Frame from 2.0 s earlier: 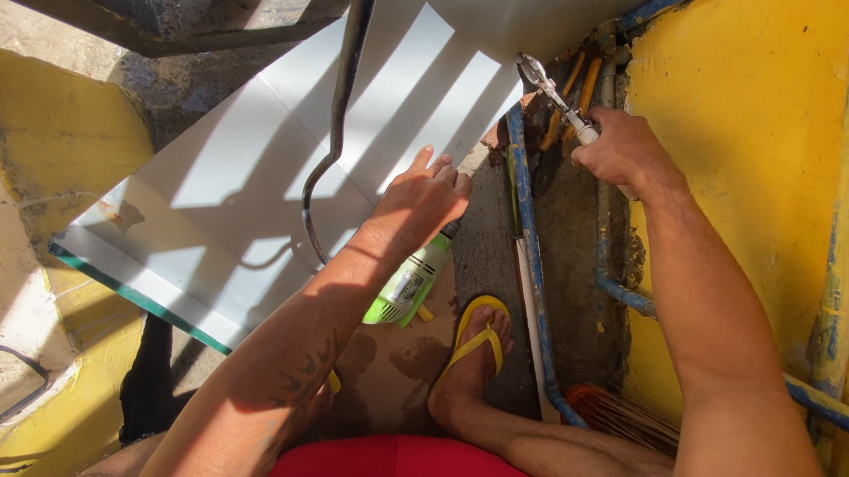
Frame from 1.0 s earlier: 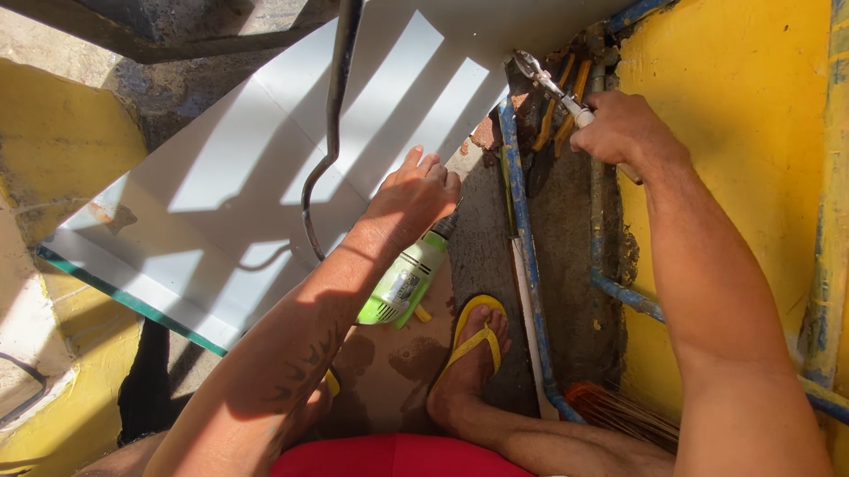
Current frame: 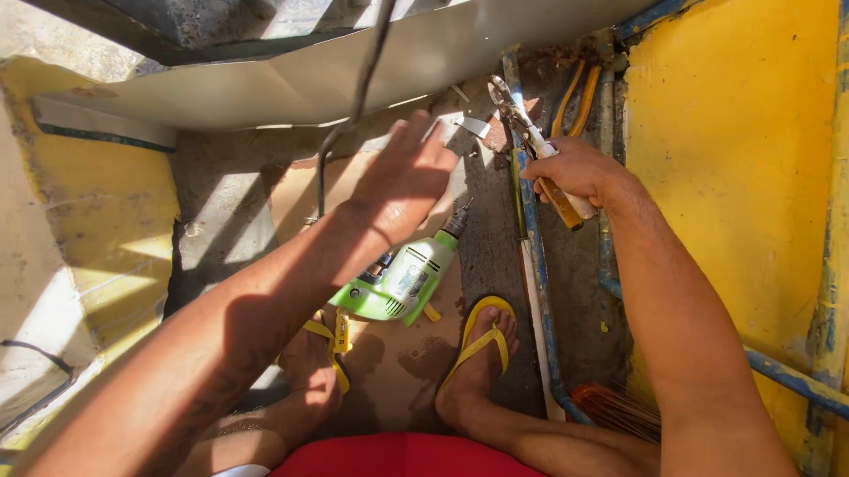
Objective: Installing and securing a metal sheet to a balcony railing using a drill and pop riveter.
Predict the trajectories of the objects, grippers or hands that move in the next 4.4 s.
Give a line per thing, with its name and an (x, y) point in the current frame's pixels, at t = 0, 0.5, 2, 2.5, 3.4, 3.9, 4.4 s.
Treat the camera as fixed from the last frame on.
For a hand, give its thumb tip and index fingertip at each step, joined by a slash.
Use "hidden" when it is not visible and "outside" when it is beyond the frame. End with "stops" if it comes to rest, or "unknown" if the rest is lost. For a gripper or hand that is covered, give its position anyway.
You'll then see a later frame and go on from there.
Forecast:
grey metal sheet: (378, 73) (378, 73) (363, 45) (367, 46) (373, 48) (361, 54) (348, 61)
tin snips with white and brown handles: (533, 146) (464, 152) (453, 154) (448, 149) (452, 112) (426, 200) (406, 190)
left hand: (431, 167)/(435, 157) (226, 66)/(227, 36) (255, 53)/(256, 41) unknown
right hand: (526, 174)/(533, 165) (455, 184)/(477, 169) (437, 163)/(437, 172) (431, 160)/(428, 169) (429, 148)/(418, 132) (444, 237)/(443, 188) (418, 253)/(401, 170)

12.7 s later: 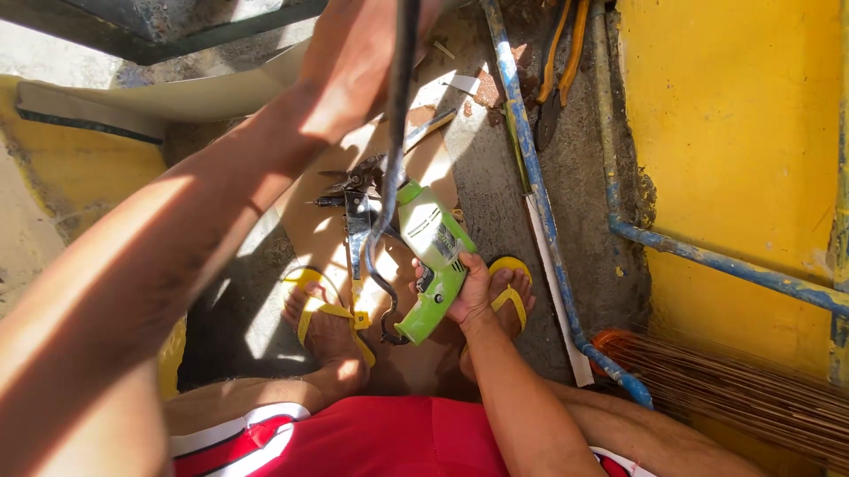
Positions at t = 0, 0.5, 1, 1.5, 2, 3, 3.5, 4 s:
green electric drill: (432, 246) (421, 245) (402, 242) (411, 241) stops
pop riveter with yellow handles: (357, 238) (352, 238) (331, 197) (442, 148) (436, 91) (412, 57) (412, 38) (408, 50)
left hand: (396, 34)/(384, 12) (369, 248)/(358, 258) (341, 220)/(319, 197) (425, 104)/(393, 104) outside outside (365, 92)/(350, 11) (402, 61)/(352, 54)
right hand: (465, 251)/(427, 244) (423, 248)/(460, 230) (418, 248)/(431, 224) (475, 127)/(444, 104) (478, 49)/(452, 55) (444, 4)/(421, 11) outside/(432, 3) outside/(436, 6)

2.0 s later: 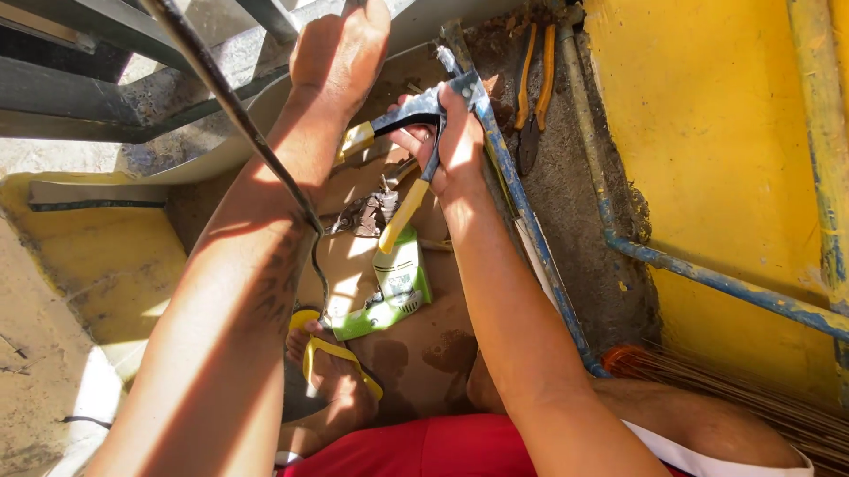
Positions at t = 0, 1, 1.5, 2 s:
pop riveter with yellow handles: (414, 130) (387, 101) (382, 86) (381, 96)
left hand: (364, 31)/(366, 19) (357, 15)/outside (340, 143)/(316, 73) (371, 111)/(325, 109)
right hand: (449, 87)/(426, 94) (410, 50)/(391, 58) (423, 39)/(401, 49) (427, 41)/(409, 49)

